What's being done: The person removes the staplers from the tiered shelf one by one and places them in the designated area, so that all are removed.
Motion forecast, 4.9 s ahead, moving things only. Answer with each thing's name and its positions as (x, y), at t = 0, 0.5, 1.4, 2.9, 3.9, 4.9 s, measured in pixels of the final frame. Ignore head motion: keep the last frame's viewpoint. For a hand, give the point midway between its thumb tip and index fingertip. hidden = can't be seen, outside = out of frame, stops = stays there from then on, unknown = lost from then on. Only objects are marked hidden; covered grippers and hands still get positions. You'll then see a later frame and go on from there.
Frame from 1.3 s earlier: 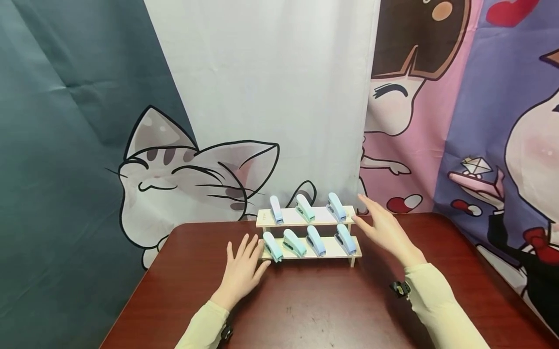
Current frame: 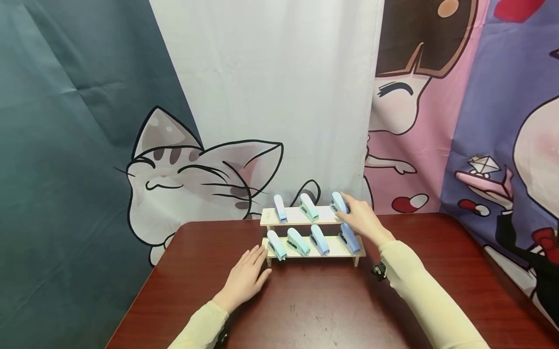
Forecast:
light blue stapler: (340, 205) (346, 201) (381, 198) (378, 234) (377, 237) (381, 241)
right hand: (340, 203) (348, 199) (383, 196) (379, 237) (379, 238) (382, 219)

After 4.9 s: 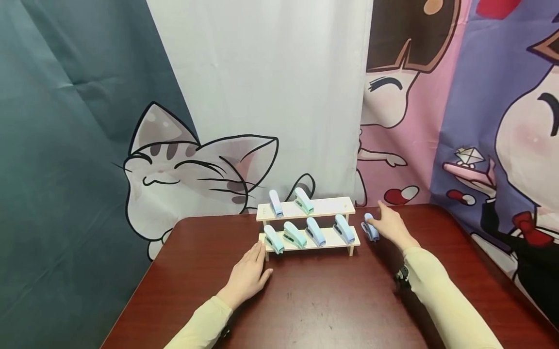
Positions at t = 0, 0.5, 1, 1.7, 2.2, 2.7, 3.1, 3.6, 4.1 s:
mint green stapler: (304, 201) (304, 201) (304, 201) (303, 199) (302, 199) (306, 195) (323, 188) (355, 182) (381, 186)
right hand: (374, 210) (344, 191) (317, 193) (303, 199) (303, 202) (309, 197) (325, 190) (357, 184) (384, 187)

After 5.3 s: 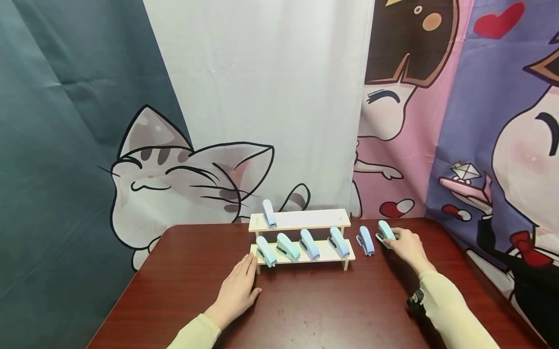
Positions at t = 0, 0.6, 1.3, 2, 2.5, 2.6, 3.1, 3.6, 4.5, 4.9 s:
right hand: (389, 237) (386, 245) (386, 245) (386, 245) (386, 245) (385, 245) (384, 226) (370, 203) (312, 194) (285, 197)

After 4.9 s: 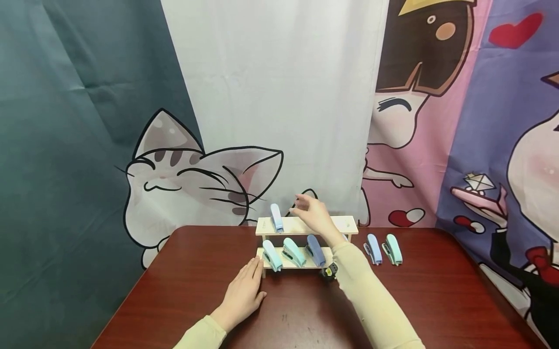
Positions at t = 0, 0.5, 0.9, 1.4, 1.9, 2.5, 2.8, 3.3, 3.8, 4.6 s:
light blue stapler: (277, 217) (277, 217) (276, 217) (276, 217) (274, 217) (270, 211) (277, 206) (310, 191) (344, 181) (406, 186)
right hand: (292, 202) (278, 213) (274, 220) (274, 222) (272, 223) (267, 216) (275, 212) (308, 195) (344, 185) (408, 188)

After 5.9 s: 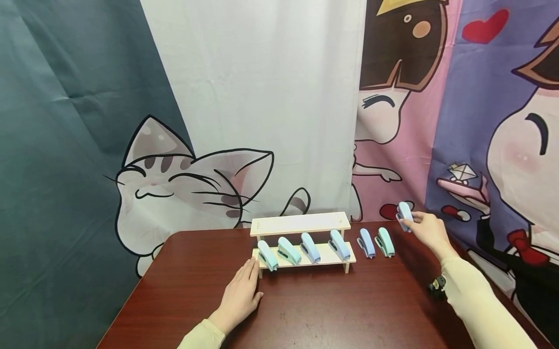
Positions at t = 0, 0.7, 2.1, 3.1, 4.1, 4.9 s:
light blue stapler: (404, 215) (403, 230) (406, 239) stops
right hand: (407, 218) (405, 234) (410, 243) (409, 242) (411, 227) (388, 223)

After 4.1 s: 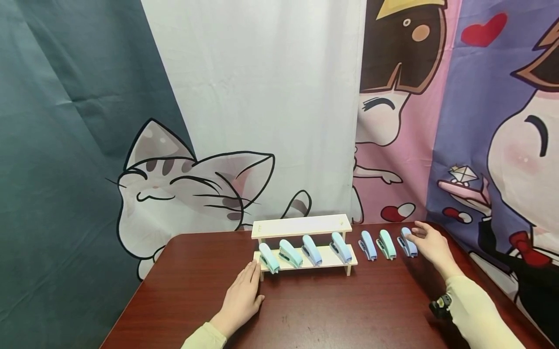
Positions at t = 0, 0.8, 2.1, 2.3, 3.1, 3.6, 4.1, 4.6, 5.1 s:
right hand: (412, 229) (389, 225) (353, 235) (350, 236) (341, 241) (338, 247) stops

